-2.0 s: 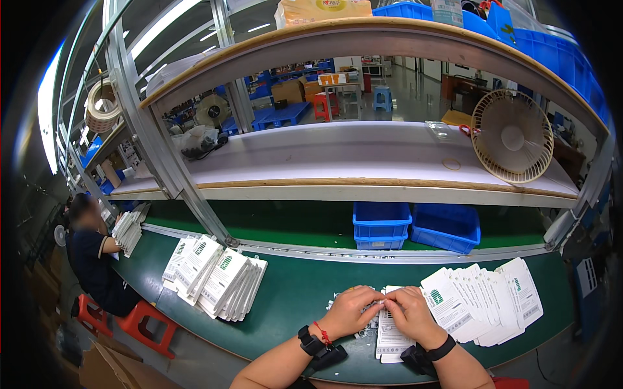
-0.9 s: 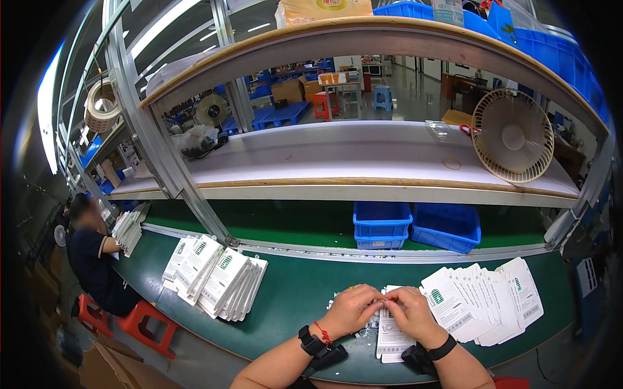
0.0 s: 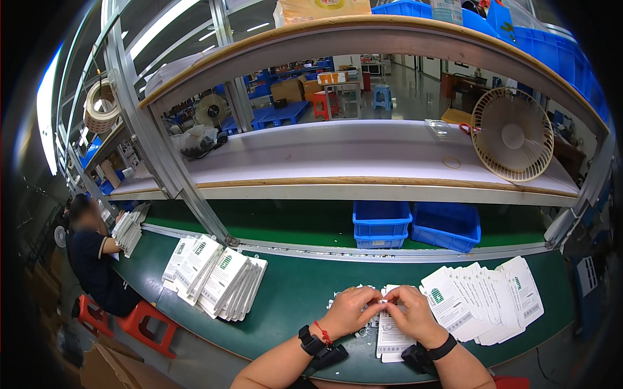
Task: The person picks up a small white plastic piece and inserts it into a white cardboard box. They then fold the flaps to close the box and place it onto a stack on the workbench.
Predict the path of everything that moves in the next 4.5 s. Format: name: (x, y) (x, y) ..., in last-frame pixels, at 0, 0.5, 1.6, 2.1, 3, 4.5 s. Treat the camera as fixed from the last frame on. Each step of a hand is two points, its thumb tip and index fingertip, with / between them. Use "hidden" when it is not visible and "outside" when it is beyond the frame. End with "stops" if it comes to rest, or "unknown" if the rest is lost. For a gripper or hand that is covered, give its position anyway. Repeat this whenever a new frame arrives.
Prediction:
small white plastic piece: (384, 301) (380, 300) (381, 300) (383, 301) (383, 301) (401, 291)
left hand: (384, 307)/(380, 301) (378, 303)/(380, 299) (379, 305)/(381, 299) (380, 306)/(382, 300) (376, 304)/(381, 299) (398, 301)/(401, 293)
right hand: (386, 307)/(389, 301) (385, 305)/(387, 299) (385, 305)/(387, 306) (385, 304)/(387, 307) (383, 308)/(388, 302) (408, 299)/(408, 290)

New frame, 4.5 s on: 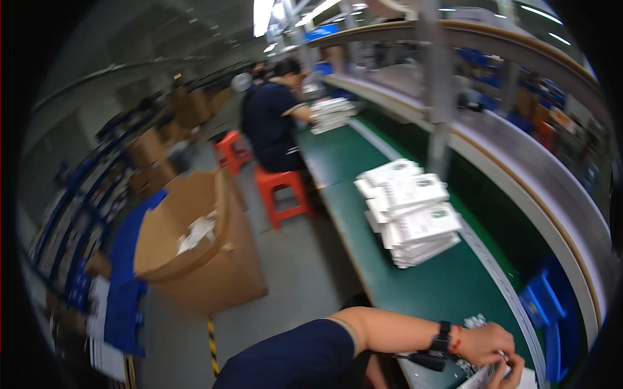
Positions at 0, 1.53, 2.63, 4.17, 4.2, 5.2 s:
right hand: (496, 366)/(503, 359) (477, 321)/(476, 316) (494, 359)/(497, 359) (494, 358)/(497, 361) (494, 358)/(497, 361) (498, 359)/(503, 358)

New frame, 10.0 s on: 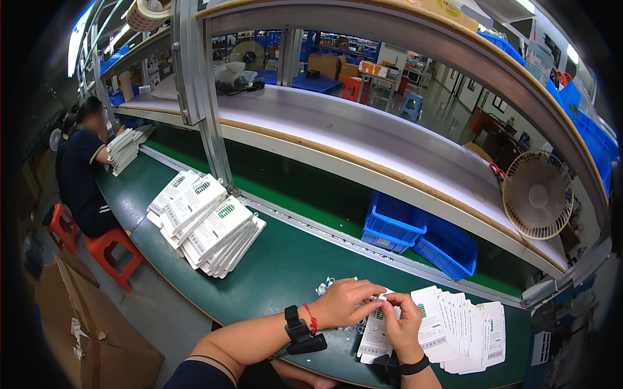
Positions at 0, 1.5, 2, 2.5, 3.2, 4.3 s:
right hand: (384, 303)/(386, 299) (384, 304)/(386, 302) (381, 305)/(384, 302) (380, 305)/(380, 305) (376, 307)/(376, 306) (379, 303)/(380, 300)

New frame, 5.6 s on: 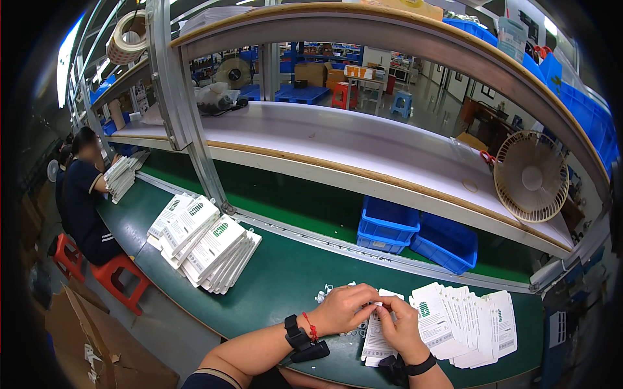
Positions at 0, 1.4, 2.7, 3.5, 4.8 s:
left hand: (374, 308)/(378, 302) (368, 303)/(373, 298) outside outside/(394, 376) outside/(380, 379)

